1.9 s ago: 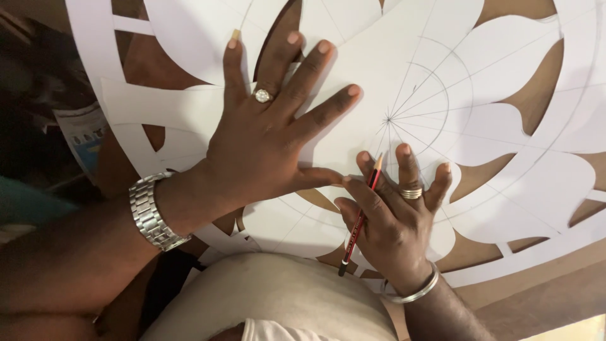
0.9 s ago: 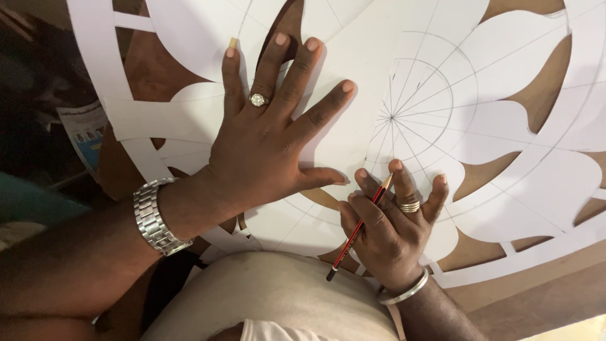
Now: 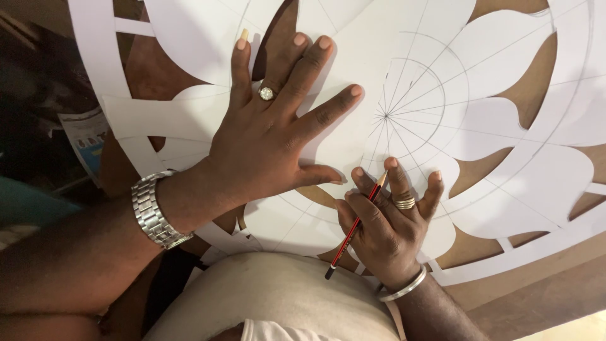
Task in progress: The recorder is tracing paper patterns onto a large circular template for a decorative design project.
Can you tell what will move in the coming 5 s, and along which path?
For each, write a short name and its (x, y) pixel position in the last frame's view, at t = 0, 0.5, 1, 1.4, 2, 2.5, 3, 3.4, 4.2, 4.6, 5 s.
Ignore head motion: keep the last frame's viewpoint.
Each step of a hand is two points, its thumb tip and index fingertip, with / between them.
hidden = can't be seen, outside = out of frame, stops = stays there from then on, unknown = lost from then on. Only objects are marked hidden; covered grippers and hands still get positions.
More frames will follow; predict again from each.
red and black pencil: (356, 225) (355, 226) (355, 227) (356, 230) (382, 248) (372, 239) (386, 167) (381, 256) (388, 159) (387, 243) (369, 237)
triangular white paper piece with a long tail: (317, 116) (317, 115) (319, 116) (318, 116) (319, 117) (319, 116) (317, 114) (319, 115) (314, 114) (313, 116) (336, 116)
left hand: (333, 188)/(359, 94) (334, 188)/(361, 95) (334, 187)/(361, 95) (333, 187)/(361, 97) (337, 186)/(362, 95) (339, 189)/(363, 97) (337, 180)/(360, 90) (336, 184)/(364, 94) (335, 180)/(358, 91) (337, 187)/(363, 97) (345, 189)/(375, 98)
right hand: (342, 198)/(353, 203) (342, 198)/(351, 203) (341, 199)/(351, 204) (341, 199)/(350, 202) (364, 201)/(373, 191) (359, 189)/(367, 183) (370, 120)/(384, 112) (359, 212)/(366, 199) (369, 120)/(382, 91) (374, 217)/(385, 204) (351, 210)/(358, 206)

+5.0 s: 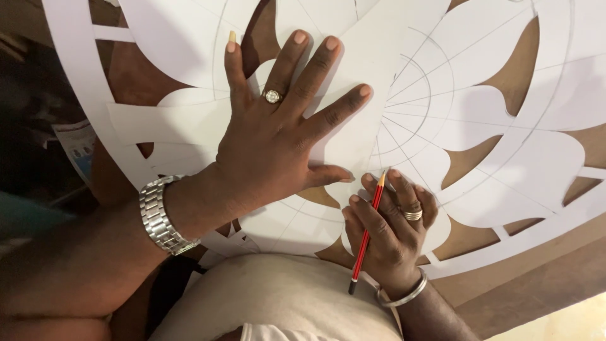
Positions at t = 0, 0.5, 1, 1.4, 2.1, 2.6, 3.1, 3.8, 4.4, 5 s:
red and black pencil: (367, 232) (365, 231) (389, 250) (389, 249) (388, 173) (404, 267) (548, 273) (570, 289) (567, 287) hidden
triangular white paper piece with a long tail: (331, 114) (333, 115) (332, 117) (332, 115) (332, 114) (333, 112) (334, 116) (327, 129) (321, 142) (299, 106)
large circular floral paper template: (379, 111) (379, 111) (379, 111) (379, 111) (379, 111) (379, 111) (379, 111) (382, 108) (385, 103) (402, 80)
left hand: (343, 185)/(369, 94) (344, 186)/(369, 94) (342, 186)/(368, 96) (343, 189)/(370, 94) (346, 184)/(372, 89) (344, 187)/(370, 93) (333, 174)/(344, 62) (319, 158)/(303, 71) (312, 187)/(317, 124) (274, 122)/(253, 50)
right hand: (348, 206)/(356, 202) (348, 205)/(353, 202) (364, 224)/(377, 189) (374, 213)/(383, 208) (372, 144)/(386, 125) (371, 232)/(383, 213) (530, 247)/(593, 251) (557, 256)/(600, 240) (556, 251)/(591, 239) (604, 216)/outside

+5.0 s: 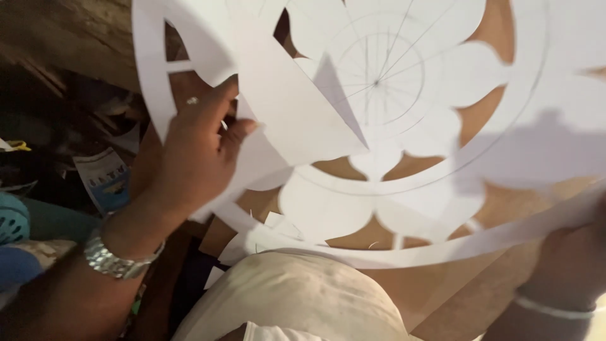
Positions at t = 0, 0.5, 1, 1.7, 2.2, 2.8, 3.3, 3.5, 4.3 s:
red and black pencil: hidden hidden hidden (417, 191) (390, 166) (408, 164) (396, 171) (392, 174) (392, 179)
triangular white paper piece with a long tail: (279, 109) (288, 113) (296, 124) (289, 140) (293, 71) (321, 77) (313, 83) stops
large circular floral paper template: (377, 83) hidden hidden (389, 98) stops
left hand: (258, 125)/(235, 63) (248, 95)/(259, 67) (259, 94)/(268, 52) (249, 98)/(263, 76) (275, 119)/(228, 31) (325, 125)/(303, 48) (338, 128)/(325, 49) (368, 125)/(366, 51) (363, 124)/(370, 49)

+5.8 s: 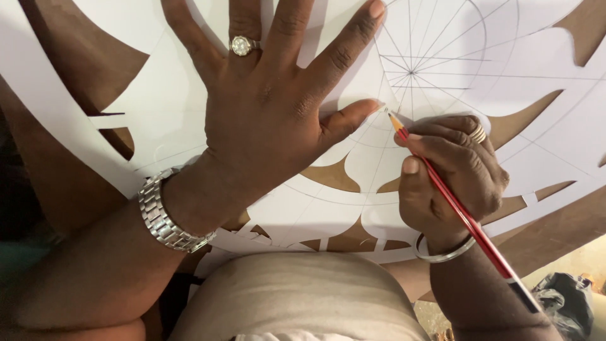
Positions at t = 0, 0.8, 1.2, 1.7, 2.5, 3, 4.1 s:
right hand: (407, 149)/(418, 139) (400, 139)/(407, 139) (400, 140)/(407, 139) (398, 138)/(404, 136) (413, 139)/(421, 135) (412, 137)/(419, 134) (419, 145)/(433, 135)

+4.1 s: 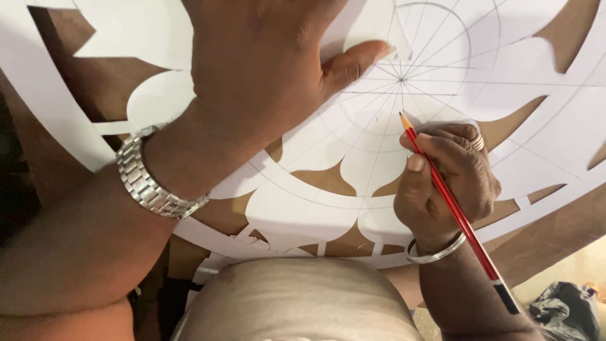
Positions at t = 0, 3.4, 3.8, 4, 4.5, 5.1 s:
red and black pencil: (456, 210) (476, 150) (491, 156) (492, 154) (483, 153) (478, 150)
triangular white paper piece with a long tail: hidden hidden (331, 18) (301, 48) (279, 69) (279, 59)
right hand: (413, 146)/(425, 137) (412, 75)/(418, 76) (430, 91)/(437, 80) (457, 93)/(463, 77) (447, 93)/(453, 78) (438, 88)/(441, 75)

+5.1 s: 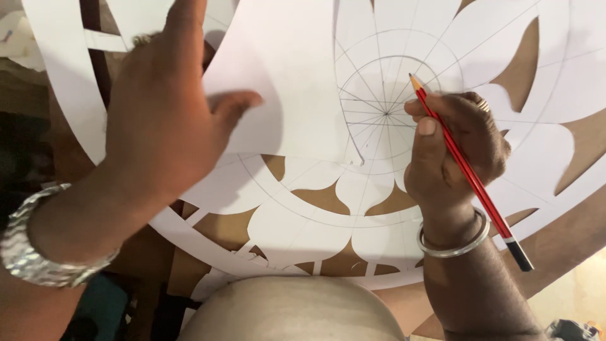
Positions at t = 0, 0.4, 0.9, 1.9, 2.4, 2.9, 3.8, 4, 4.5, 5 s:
red and black pencil: (468, 170) (473, 170) (384, 205) (360, 205) (361, 227) (359, 224) (359, 224) (358, 224) (357, 224) (391, 244)
triangular white paper piece with a long tail: (279, 85) (161, 83) (297, 159) (315, 138) stops
left hand: (266, 109)/outside (236, 95)/(240, 84) (248, 143)/(260, 157) (325, 195)/(348, 111) (323, 196)/(354, 114) stops
right hand: (428, 112)/(431, 100) (442, 115)/(446, 94) (363, 163)/(370, 148) (330, 188)/(341, 167) (340, 201)/(348, 194) (330, 212)/(348, 189) (329, 211)/(347, 192) (330, 211)/(347, 193) (329, 211)/(347, 192) (357, 216)/(369, 179)

